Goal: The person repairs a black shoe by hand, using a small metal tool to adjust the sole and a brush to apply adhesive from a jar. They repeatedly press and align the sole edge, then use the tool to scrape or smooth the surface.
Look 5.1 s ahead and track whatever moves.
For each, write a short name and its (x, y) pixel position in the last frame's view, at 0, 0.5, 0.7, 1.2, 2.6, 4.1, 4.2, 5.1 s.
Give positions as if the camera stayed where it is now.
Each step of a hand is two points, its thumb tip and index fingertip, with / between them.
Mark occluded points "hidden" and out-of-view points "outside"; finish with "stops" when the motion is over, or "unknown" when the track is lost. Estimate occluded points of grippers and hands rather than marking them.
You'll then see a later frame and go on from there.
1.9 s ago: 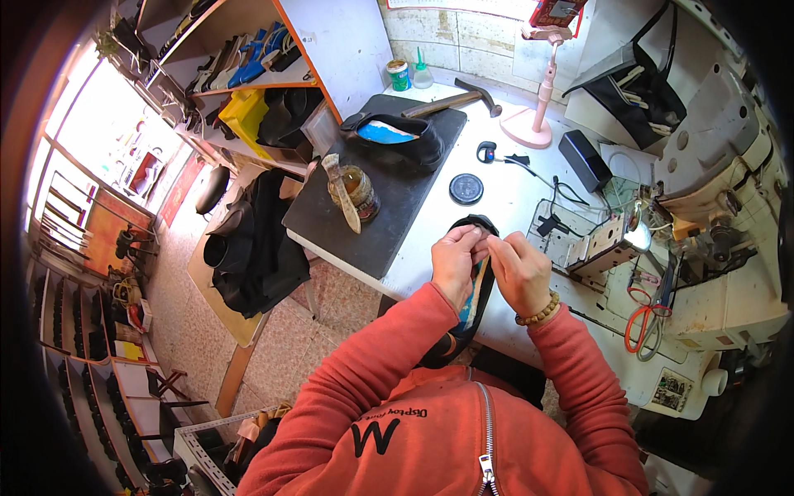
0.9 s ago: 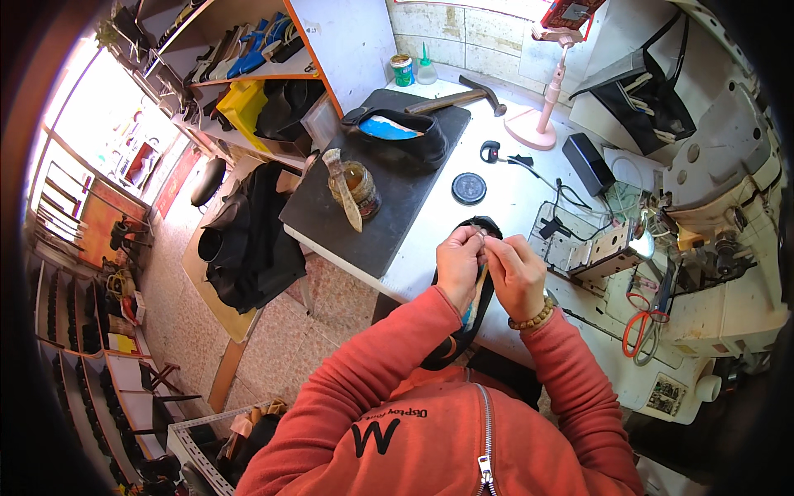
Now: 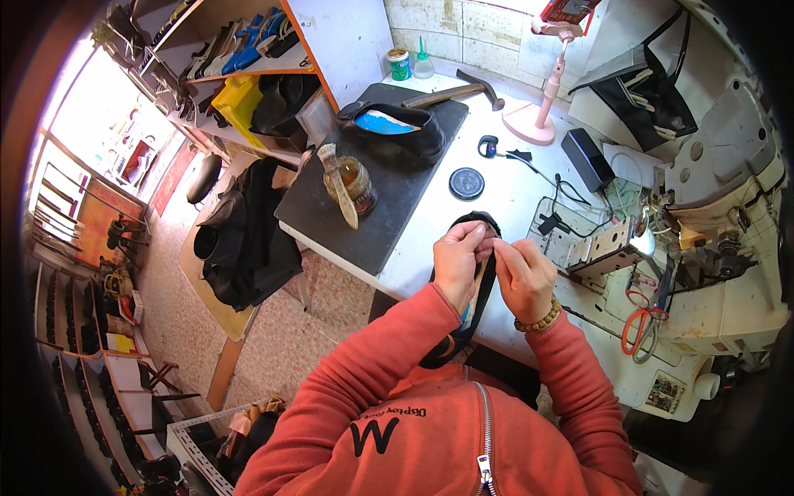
black shoe with blue insole: (471, 305) (470, 306) (471, 306) (472, 307) (467, 288) (460, 290) stops
left hand: (477, 226)/(483, 226) (482, 225)/(488, 229) (483, 226)/(488, 228) (484, 231)/(489, 229) (440, 224)/(439, 233) (465, 220)/(471, 211) (464, 220)/(470, 212) (468, 226)/(474, 218)
right hand: (500, 254)/(499, 243) (499, 252)/(498, 241) (500, 253)/(497, 243) (492, 249)/(491, 240) (653, 391)/(656, 396) (488, 228)/(486, 218) (488, 228)/(486, 219) (483, 232)/(482, 219)

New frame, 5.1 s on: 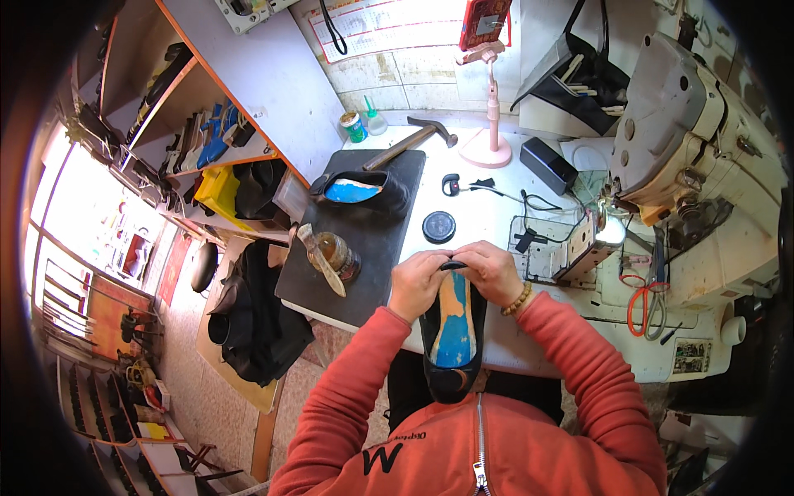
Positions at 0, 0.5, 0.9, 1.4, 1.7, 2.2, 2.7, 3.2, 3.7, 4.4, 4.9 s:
black shoe with blue insole: (453, 330) (453, 328) (453, 328) (454, 327) (453, 328) (453, 327) (454, 328) (454, 326) (456, 329) (455, 355) (451, 336)
left hand: (446, 267)/(449, 258) (447, 264)/(449, 255) (446, 264)/(448, 254) (455, 264)/(450, 252) (455, 262)/(451, 251) (449, 265)/(446, 250) (446, 261)/(446, 251) (442, 263)/(440, 246) (451, 309)/(436, 280) (425, 293)/(433, 268) (435, 269)/(442, 253)
right hand: (461, 268)/(457, 257) (462, 263)/(460, 254) (461, 263)/(460, 253) (464, 265)/(462, 252) (466, 266)/(465, 255) (464, 267)/(462, 254) (457, 261)/(458, 253) (466, 263)/(470, 251) (469, 310)/(479, 276) (479, 309)/(461, 293) (481, 315)/(476, 274)

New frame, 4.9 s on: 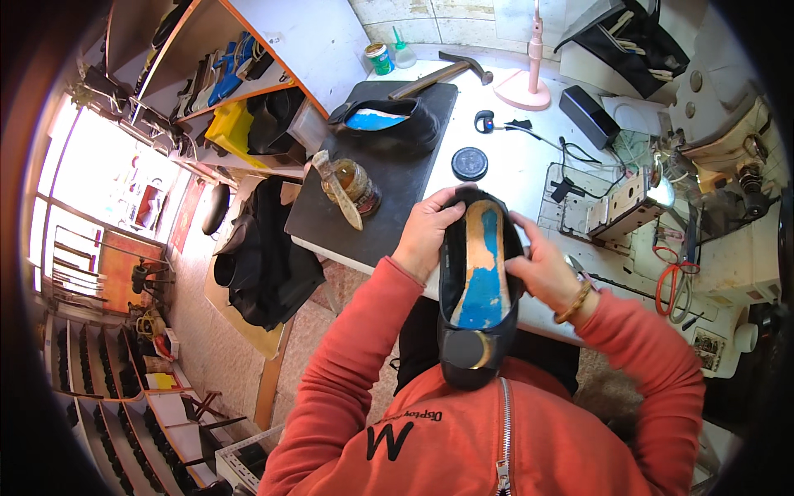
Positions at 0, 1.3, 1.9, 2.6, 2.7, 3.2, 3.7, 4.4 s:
black shoe with blue insole: (479, 285) (521, 245) (485, 264) (479, 258) stops
left hand: (464, 207)/(473, 191) (552, 282)/(554, 281) (493, 336)/(500, 319) (488, 340)/(491, 325) (485, 340)/(490, 325) (477, 339)/(479, 329) (481, 341)/(485, 330) (488, 348)/(487, 338)
right hand: (511, 265)/(508, 219) (508, 308)/(501, 278) (538, 333)/(549, 315) (511, 340)/(508, 330) (510, 340)/(511, 331) (508, 339)/(503, 331) (508, 341)/(505, 333) (513, 344)/(513, 331)

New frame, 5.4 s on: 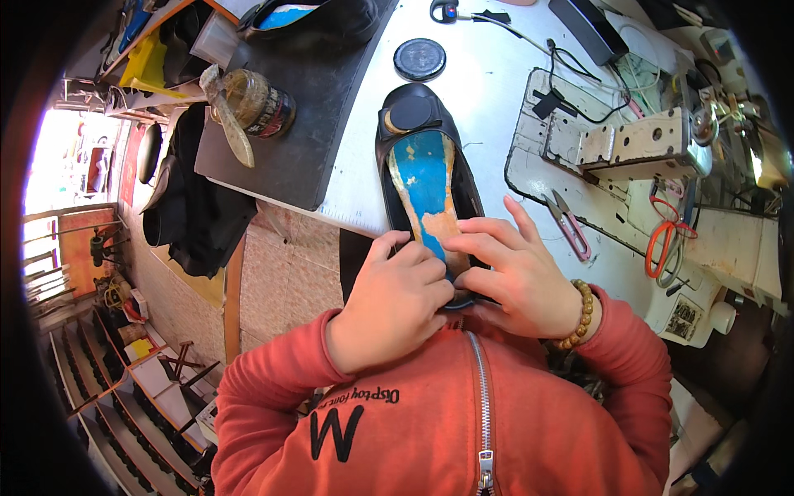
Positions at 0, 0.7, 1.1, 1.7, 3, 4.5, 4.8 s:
black shoe with blue insole: (428, 188) (426, 185) (429, 188) (431, 186) (426, 192) (437, 217) (510, 105)
left hand: (446, 313)/(442, 292) (433, 299)/(434, 284) (428, 298)/(439, 282) (444, 299)/(447, 284) (435, 303)/(437, 289) (354, 214)/(429, 202) (366, 205)/(368, 181)
right hand: (476, 304)/(473, 289) (462, 306)/(464, 288) (469, 296)/(476, 284) (471, 298)/(474, 282) (481, 299)/(485, 282) (481, 238)/(450, 210) (534, 164)/(518, 123)

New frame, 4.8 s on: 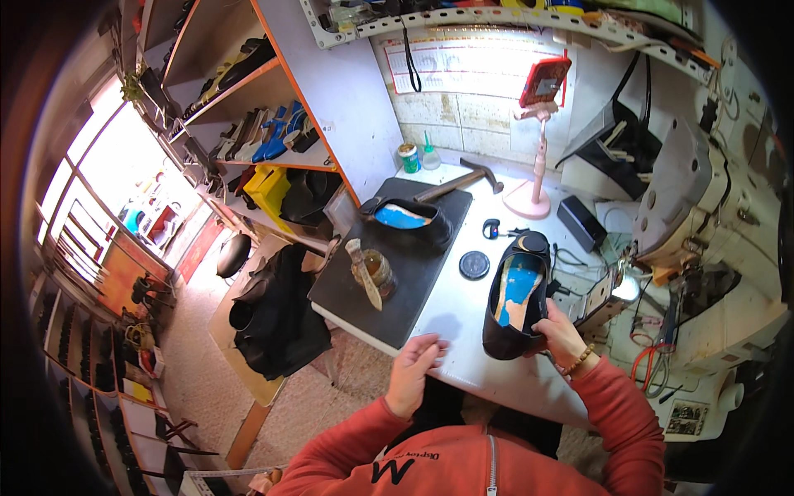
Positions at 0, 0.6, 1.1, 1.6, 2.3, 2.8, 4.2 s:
black shoe with blue insole: (517, 294) (505, 267) (505, 267) (505, 267) (523, 273) (423, 240) (428, 238)
black shoe with blue insole: (407, 221) (407, 221) (411, 243) (467, 342) (474, 344) (474, 344) (507, 341)
glass glue jar with brush on top: (373, 275) (372, 274) (349, 259) stops
left hand: (434, 347)/(436, 335) (400, 291)/(350, 265) (372, 273)/(333, 245) (359, 303)/(333, 287) (369, 303)/(360, 297) (376, 298)/(369, 308) (541, 335)/(548, 337)
right hand: (535, 327)/(528, 304) (469, 255)/(463, 231) (426, 268)/(425, 268) (488, 392)/(493, 384) (547, 283)/(543, 276) (433, 218)/(439, 212) (570, 377)/(570, 368)

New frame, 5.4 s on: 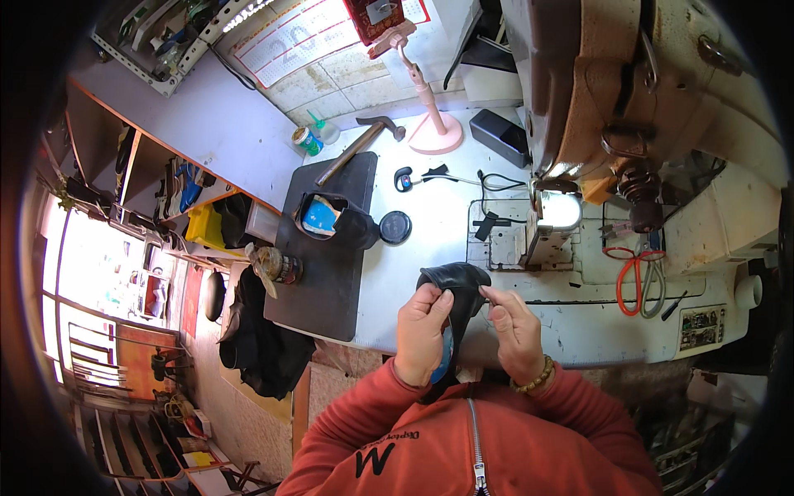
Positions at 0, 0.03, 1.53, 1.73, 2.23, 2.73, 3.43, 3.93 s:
pink-handled thread snips: (489, 301) (488, 303) (482, 313) (481, 314) stops
right hand: (493, 310)/(488, 294) (489, 310)/(486, 294) (479, 323)/(477, 306) stops

